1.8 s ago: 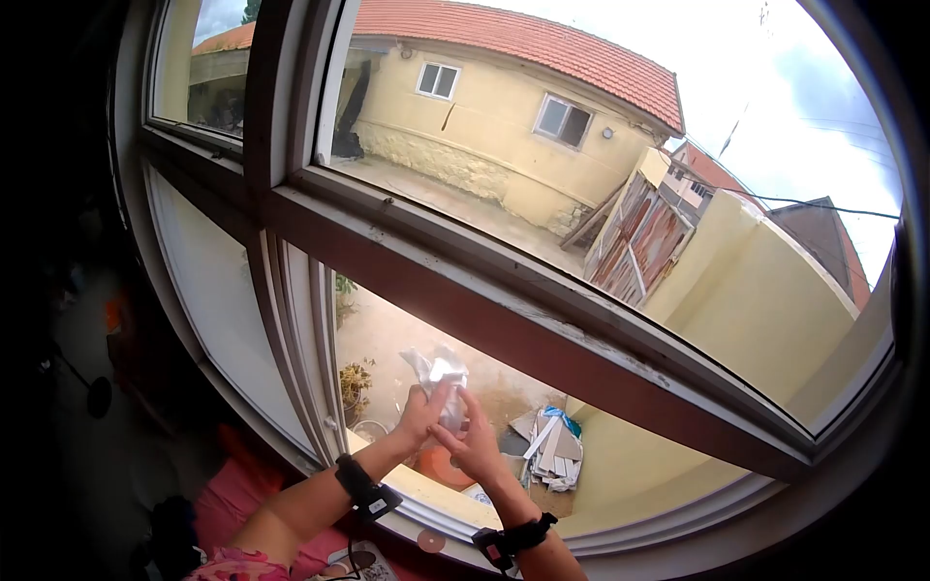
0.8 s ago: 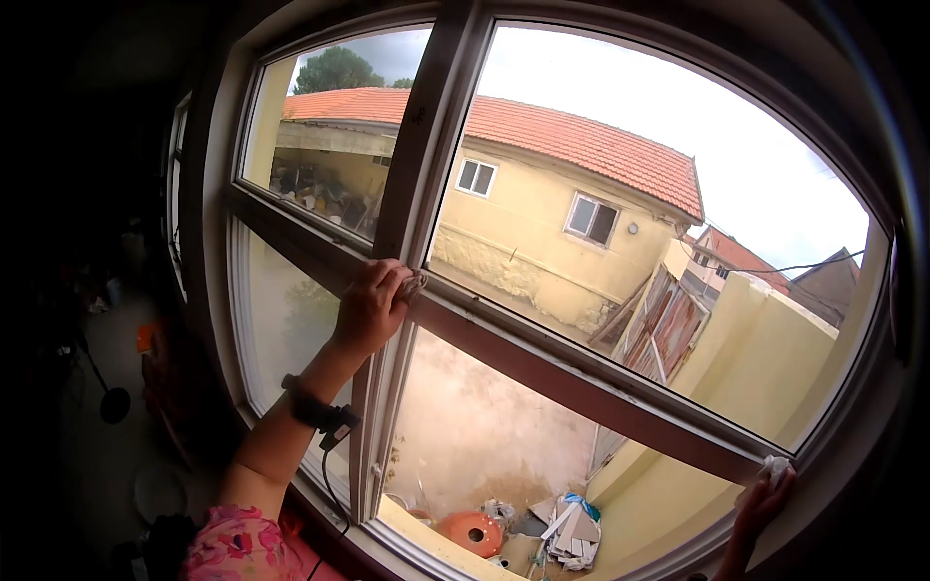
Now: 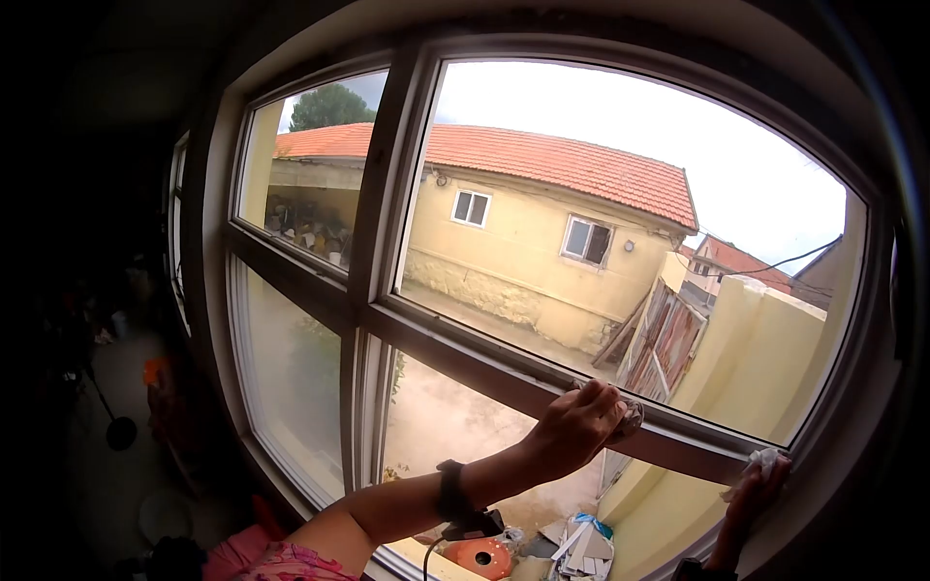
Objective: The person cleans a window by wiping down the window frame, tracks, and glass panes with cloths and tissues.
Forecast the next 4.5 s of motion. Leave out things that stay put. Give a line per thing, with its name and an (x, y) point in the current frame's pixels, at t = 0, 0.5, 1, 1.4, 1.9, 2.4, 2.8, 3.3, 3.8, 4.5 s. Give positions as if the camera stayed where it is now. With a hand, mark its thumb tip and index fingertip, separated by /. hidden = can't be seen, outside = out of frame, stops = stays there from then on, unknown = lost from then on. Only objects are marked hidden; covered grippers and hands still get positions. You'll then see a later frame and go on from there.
dirty grey-brown cloth: (626, 420) (380, 314) (491, 376) (431, 344) (415, 334) (433, 350) (427, 346) (425, 334) (407, 321) (398, 315)
left hand: (608, 429)/(620, 406) (368, 312)/(373, 298) (477, 377)/(486, 357) (417, 337)/(422, 322) (399, 324)/(409, 312) (435, 345)/(439, 336) (427, 340)/(433, 331) (433, 333)/(430, 323) (417, 321)/(408, 315) (406, 319)/(396, 310)
right hand: (756, 473)/(764, 463) (751, 469)/(766, 467) (770, 471)/(790, 457) (769, 473)/(792, 459) (767, 472)/(788, 457) (770, 473)/(788, 458) (767, 472)/(785, 455) (765, 472)/(780, 455) stops

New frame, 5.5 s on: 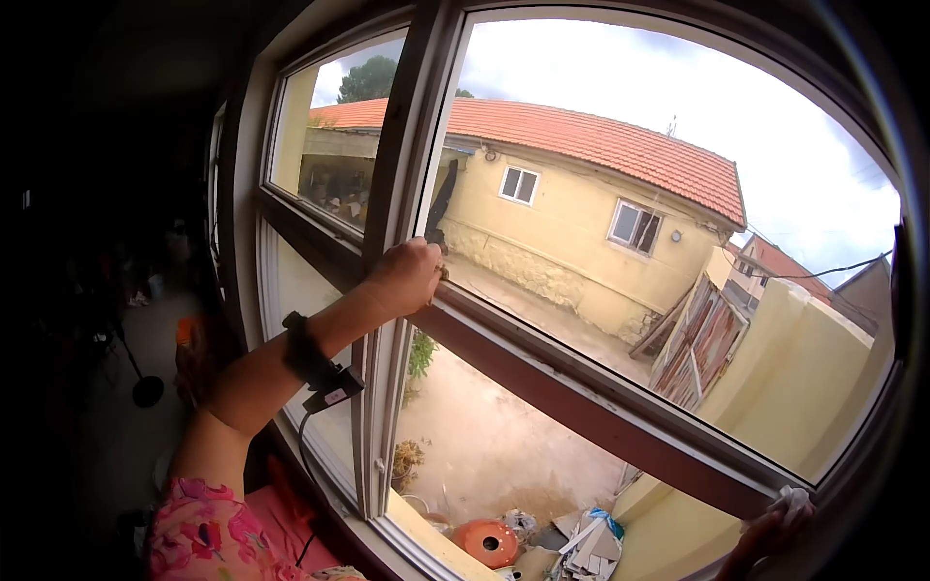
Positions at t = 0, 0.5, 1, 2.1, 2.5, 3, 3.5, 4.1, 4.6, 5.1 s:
dirty grey-brown cloth: (440, 270) (509, 326) (458, 300) (441, 290) (418, 264) (568, 341) (559, 354) (655, 406) (572, 377) (622, 416)
left hand: (438, 272)/(431, 264) (505, 325)/(503, 316) (455, 303)/(456, 295) (443, 292)/(445, 281) (413, 265)/(415, 259) (552, 348)/(552, 338) (547, 354)/(548, 349) (633, 409)/(646, 404) (559, 377)/(568, 370) (604, 417)/(612, 405)

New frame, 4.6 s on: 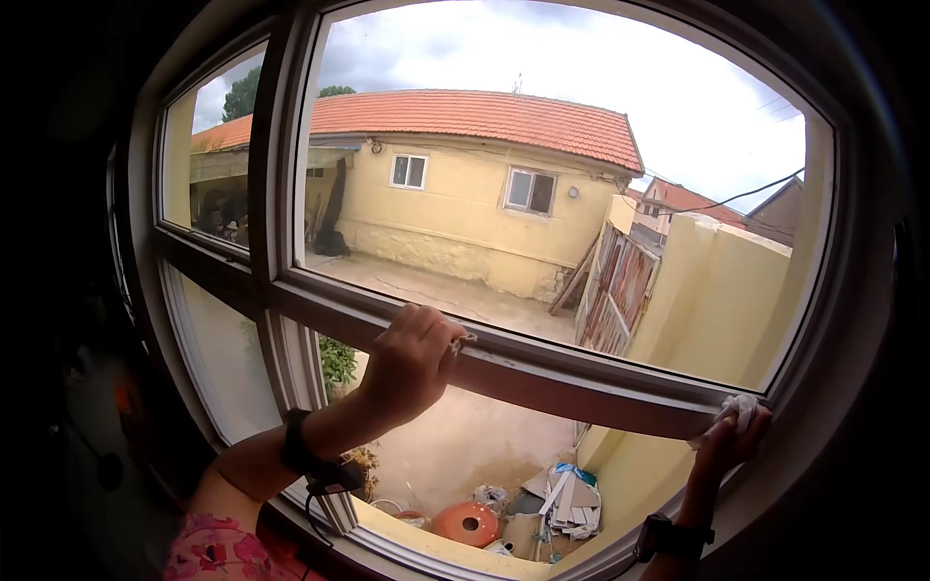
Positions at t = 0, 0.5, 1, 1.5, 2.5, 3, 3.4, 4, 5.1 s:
dirty grey-brown cloth: (461, 343) (522, 370) (452, 348) (455, 352) (492, 357) (546, 438) (456, 413) (485, 463) (548, 355)
white tissue: (738, 410) (738, 412) (738, 410) (739, 410) (737, 416) (582, 547) (552, 576) (470, 517) (641, 434)
left hand: (449, 345)/(455, 337) (504, 374)/(508, 361) (504, 374)/(507, 363) (441, 356)/(444, 347) (478, 360)/(479, 354) (545, 423)/(557, 432) (453, 403)/(455, 402) (478, 456)/(477, 458) (362, 414)/(372, 401)
right hand: (736, 416)/(743, 413) (736, 418)/(742, 415) (734, 416)/(741, 412) (737, 418)/(748, 408) (744, 420)/(745, 415) (586, 546)/(593, 544) (562, 565)/(566, 564) (467, 482)/(499, 461) (559, 382)/(559, 361)

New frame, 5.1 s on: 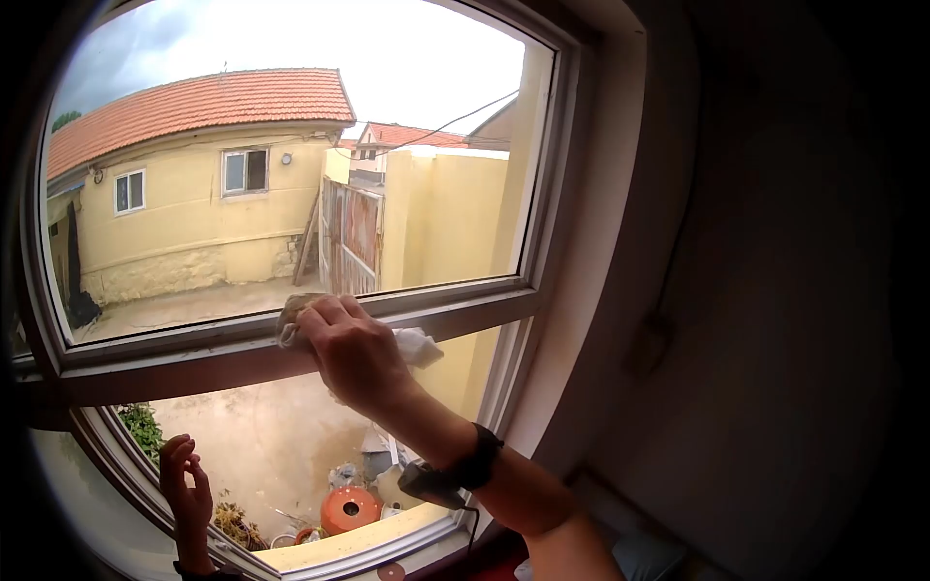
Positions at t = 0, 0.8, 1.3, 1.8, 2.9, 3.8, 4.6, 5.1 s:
dirty grey-brown cloth: (299, 318) (408, 277) (518, 233) (483, 242) (448, 140) (527, 74) outside (572, 43)
white tissue: (416, 347) (480, 352) (505, 304) (483, 317) (445, 232) (518, 146) (426, 44) (555, 94)
left hand: (192, 464)/(190, 446) (215, 468)/(217, 453) (114, 411)/(96, 393) (74, 350)/(56, 336) (87, 350)/(70, 332) stops
right hand: (321, 337)/(311, 319) (386, 301)/(410, 287) (515, 239)/(522, 231) (484, 252)/(492, 244) (448, 148)/(452, 147) (525, 82)/(530, 75) outside (587, 48)/(588, 39)

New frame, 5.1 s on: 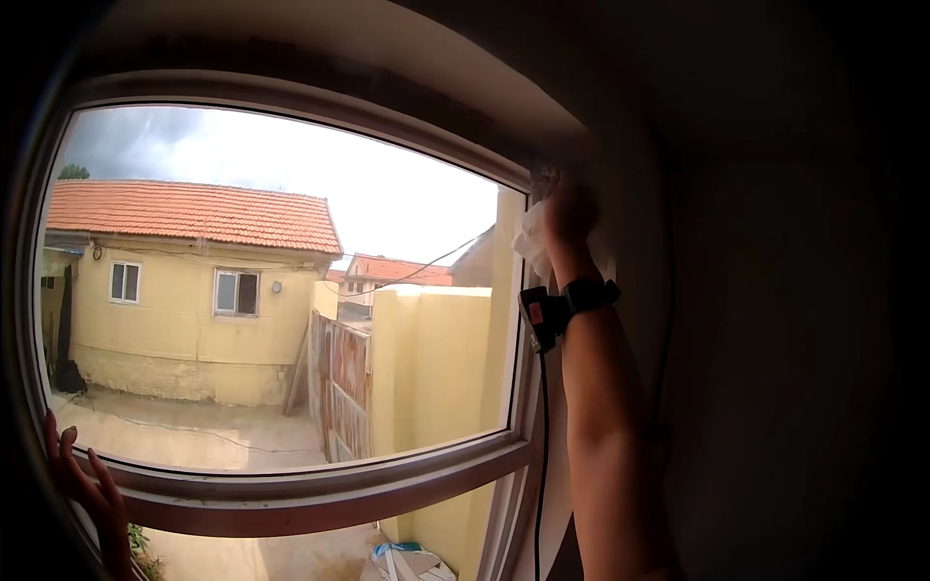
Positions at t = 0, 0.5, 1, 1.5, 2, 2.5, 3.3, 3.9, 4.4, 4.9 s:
dirty grey-brown cloth: (543, 182) (532, 287) (515, 212) (527, 272) (522, 317) (536, 246) (535, 213) (522, 432) (535, 392) (532, 380)
white tissue: (532, 238) (540, 358) (550, 269) (600, 312) (594, 348) (544, 310) (548, 265) (532, 500) (522, 451) (519, 445)
right hand: (558, 184)/(559, 174) (545, 292)/(547, 289) (536, 204)/(533, 201) (533, 277)/(533, 267) (526, 322)/(523, 310) (545, 248)/(548, 245) (546, 212)/(548, 199) (532, 444)/(533, 438) (537, 404)/(539, 399) (538, 387)/(541, 383)

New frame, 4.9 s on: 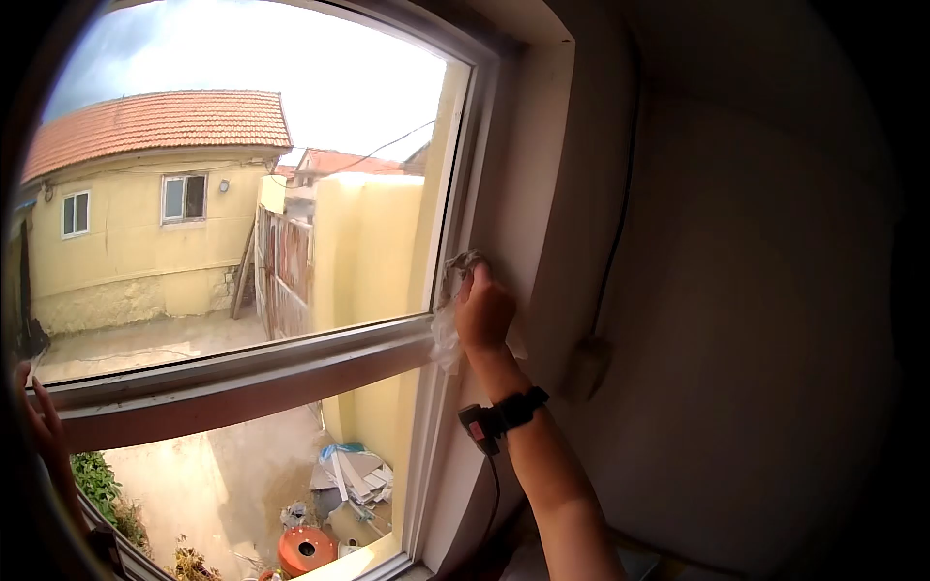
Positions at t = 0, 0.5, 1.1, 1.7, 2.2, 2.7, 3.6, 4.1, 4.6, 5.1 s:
dirty grey-brown cloth: (462, 266) (449, 375) (448, 371) (460, 343) (456, 351) (284, 374) (189, 400) (50, 416) (72, 441) hidden
white tissue: (445, 337) (450, 433) (435, 425) (448, 410) (443, 412) (391, 416) (302, 431) (124, 516) (184, 542) (351, 409)
right hand: (468, 275)/(472, 270) (457, 380)/(458, 374) (454, 381)/(454, 376) (464, 353)/(466, 349) (458, 357)/(465, 349) (302, 387)/(305, 369) (207, 410)/(208, 400) (57, 437)/(56, 408) (122, 480)/(97, 449) (342, 334)/(347, 335)

